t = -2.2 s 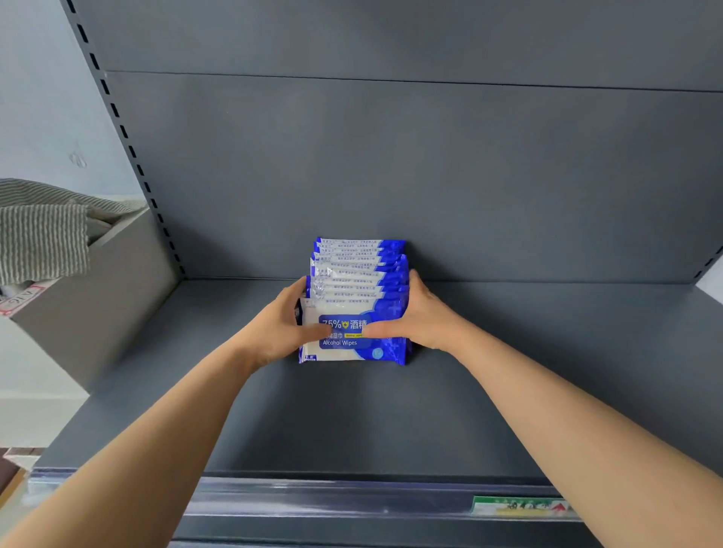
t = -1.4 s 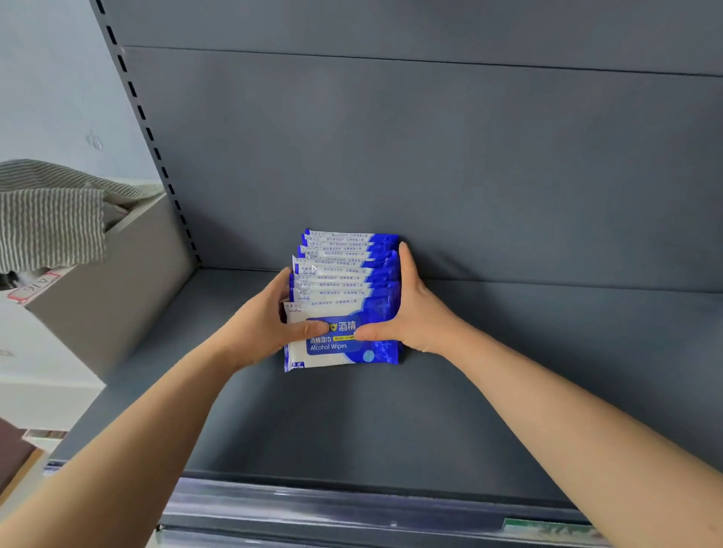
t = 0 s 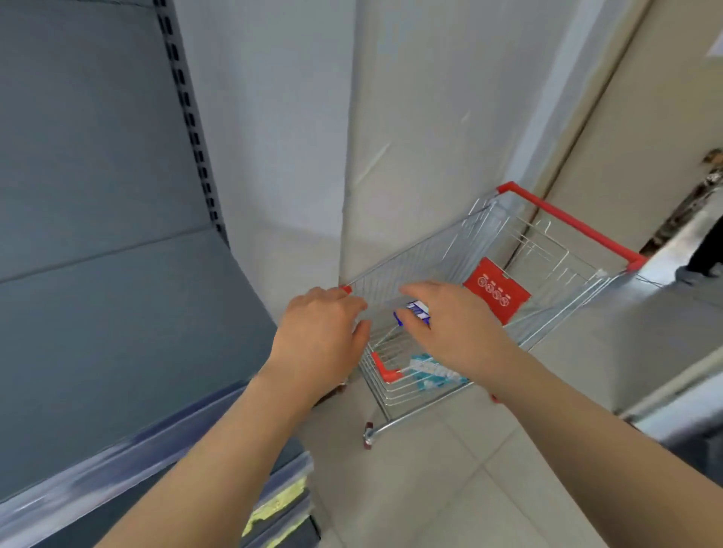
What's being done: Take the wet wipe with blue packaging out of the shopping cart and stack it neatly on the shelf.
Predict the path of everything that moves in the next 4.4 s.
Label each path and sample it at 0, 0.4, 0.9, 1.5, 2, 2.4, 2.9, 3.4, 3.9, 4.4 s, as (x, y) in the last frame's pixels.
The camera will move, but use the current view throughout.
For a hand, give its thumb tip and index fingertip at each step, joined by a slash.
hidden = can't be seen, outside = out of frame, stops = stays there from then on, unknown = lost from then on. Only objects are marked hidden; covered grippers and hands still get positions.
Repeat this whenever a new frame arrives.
bunch of blue alcohol wipe packs: hidden (422, 303) (422, 303) (422, 303) (413, 314) (423, 309) (418, 316) (420, 308) (438, 261) (423, 267)
bunch of blue alcohol wipe packs: hidden hidden hidden hidden (432, 295) (434, 300) (435, 306) (435, 290) (439, 237) (412, 211)
left hand: (366, 314)/(361, 309) (445, 259)/(437, 260) (433, 266)/(428, 269) (413, 306)/(407, 300) (411, 318)/(406, 317) (419, 312)/(411, 312) (412, 317)/(407, 317) (412, 307)/(404, 312) (420, 263)/(406, 263) (379, 270)/(355, 270)
right hand: (398, 304)/(398, 285) (477, 256)/(473, 249) (472, 262)/(469, 263) (438, 302)/(433, 291) (434, 302)/(435, 300) (436, 299)/(434, 296) (435, 307)/(435, 302) (437, 294)/(443, 290) (438, 237)/(439, 236) (396, 210)/(392, 208)

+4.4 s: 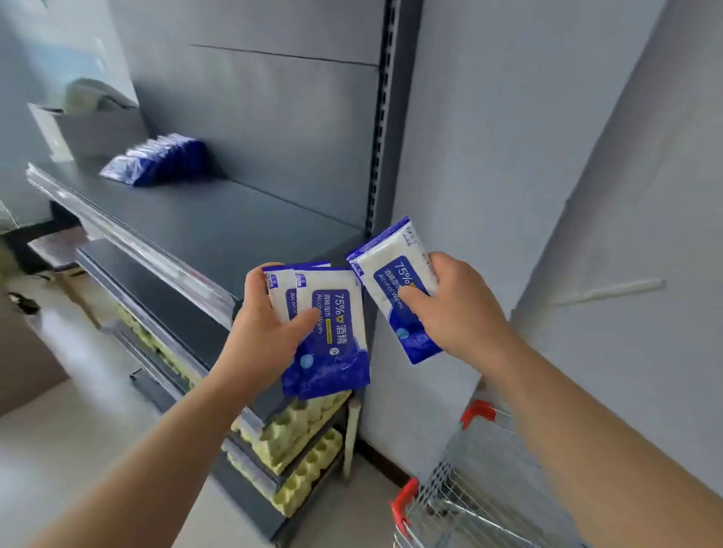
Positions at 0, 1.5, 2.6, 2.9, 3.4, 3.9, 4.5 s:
bunch of blue alcohol wipe packs: (323, 330) (94, 152) (76, 142) (93, 149) (95, 145) (70, 149) (62, 136)
bunch of blue alcohol wipe packs: (400, 289) (168, 178) (151, 166) (154, 172) (115, 140) (106, 143) (120, 143)
left hand: (316, 305)/(291, 279) (120, 159)/(119, 149) (109, 158)/(119, 153) (122, 164)/(122, 153) (129, 162)/(129, 151) (118, 169)/(129, 155) (111, 167)/(117, 144)
right hand: (404, 283)/(409, 281) (180, 179)/(198, 170) (130, 160)/(133, 156) (174, 187)/(202, 187) (144, 160)/(156, 155) (131, 157)/(141, 149) (136, 151)/(150, 147)

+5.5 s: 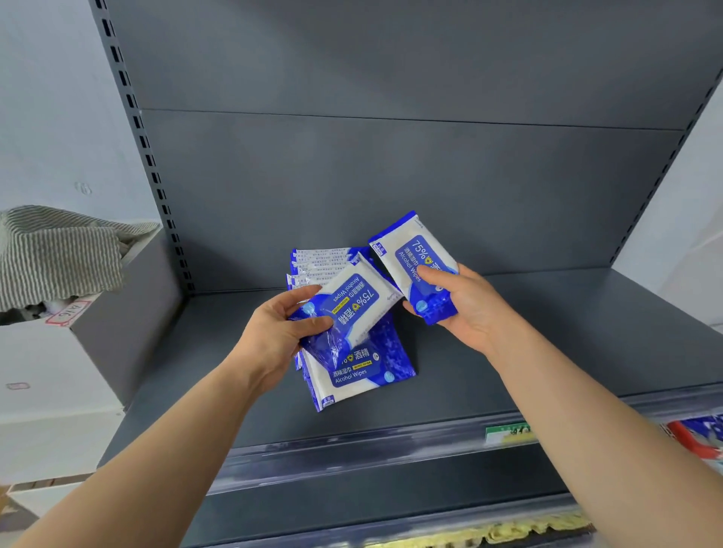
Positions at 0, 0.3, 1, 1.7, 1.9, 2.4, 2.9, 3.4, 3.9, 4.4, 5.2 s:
bunch of blue alcohol wipe packs: (384, 288) (370, 291) (351, 350) (341, 362) (336, 365) (347, 379) (349, 391) stops
left hand: (331, 318)/(324, 289) (349, 312)/(348, 305) (324, 325)/(311, 311) (327, 364)/(297, 292) (319, 364)/(279, 295) (332, 364)/(314, 311) (317, 282)/(316, 284) (318, 271)/(308, 271) (515, 320)/(490, 322) outside outside
right hand: (415, 269)/(416, 262) (384, 279)/(383, 280) (364, 346)/(350, 312) (353, 361)/(370, 331) (346, 367)/(364, 306) (350, 375)/(354, 304) (338, 287)/(356, 273) (351, 269)/(371, 254) (569, 318)/(560, 297) outside outside

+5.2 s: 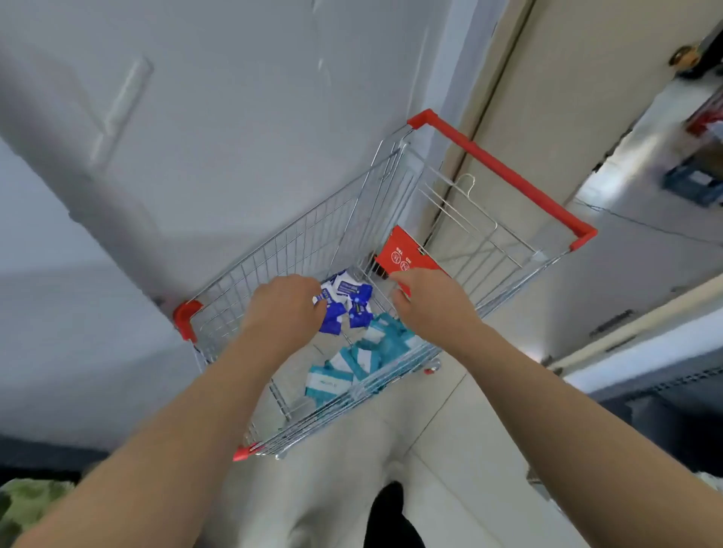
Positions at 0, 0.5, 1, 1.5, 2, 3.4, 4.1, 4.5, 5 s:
left hand: (323, 291)/(315, 291) (330, 276)/(326, 278) (332, 302)/(314, 298) (325, 314)/(319, 315) (329, 315)/(324, 312) unknown
right hand: (396, 283)/(396, 290) (376, 261)/(377, 265) (350, 295)/(354, 286) (359, 304)/(366, 309) (356, 299)/(360, 300) unknown

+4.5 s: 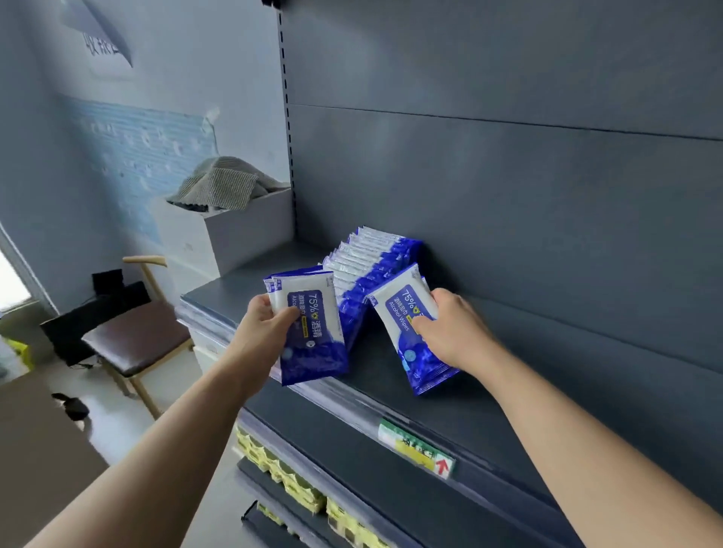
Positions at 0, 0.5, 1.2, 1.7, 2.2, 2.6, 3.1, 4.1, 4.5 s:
bunch of blue alcohol wipe packs: (308, 325) (312, 313) (307, 314) (319, 298) (303, 317) (298, 325) (309, 322) (283, 338) (283, 338)
bunch of blue alcohol wipe packs: (412, 328) (360, 323) (356, 349) (356, 349) (356, 349) (356, 349) (380, 345) (314, 305) (293, 309)
left hand: (296, 303)/(291, 301) (313, 309)/(305, 276) (306, 315)/(293, 288) (291, 307)/(290, 293) (286, 300)/(289, 306) (291, 330)/(282, 315) (297, 319)/(309, 283) (290, 296)/(299, 292) (280, 311)/(299, 282)
right hand: (416, 313)/(422, 313) (382, 318)/(399, 322) (334, 326)/(355, 315) (377, 295)/(385, 297) (339, 323)/(339, 310) (315, 340)/(344, 307) (382, 317)/(413, 307) (333, 312)/(344, 295) (308, 335)/(335, 294)

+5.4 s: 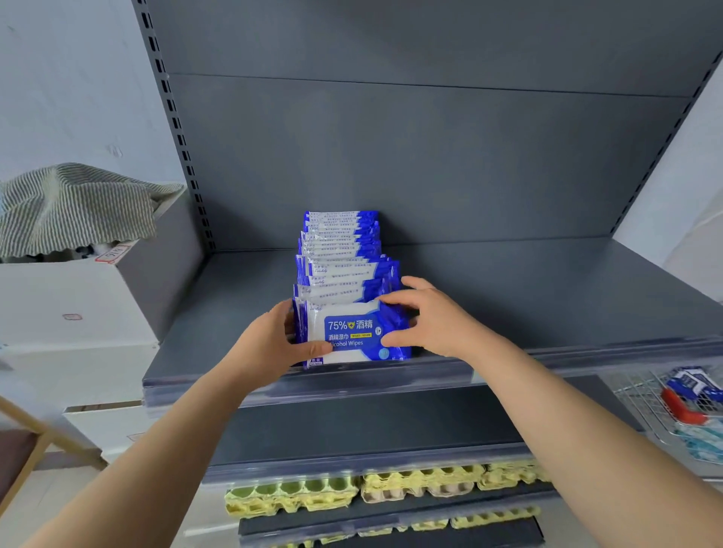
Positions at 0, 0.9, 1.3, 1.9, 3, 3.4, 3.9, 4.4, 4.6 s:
blue alcohol wipe pack: hidden hidden hidden hidden (685, 386) (685, 386) (684, 385) (678, 375) (690, 364)
left hand: (334, 347)/(312, 313) (342, 314)/(330, 290) (366, 290)/(358, 257) outside outside (715, 362)/(708, 362) (688, 387)/(673, 381) (674, 369)/(672, 374) (686, 361)/(684, 359)
right hand: (382, 340)/(379, 296) (354, 342)/(366, 283) (434, 291)/(434, 265) outside outside outside (714, 386)/(710, 382) (712, 384)/(715, 382) outside

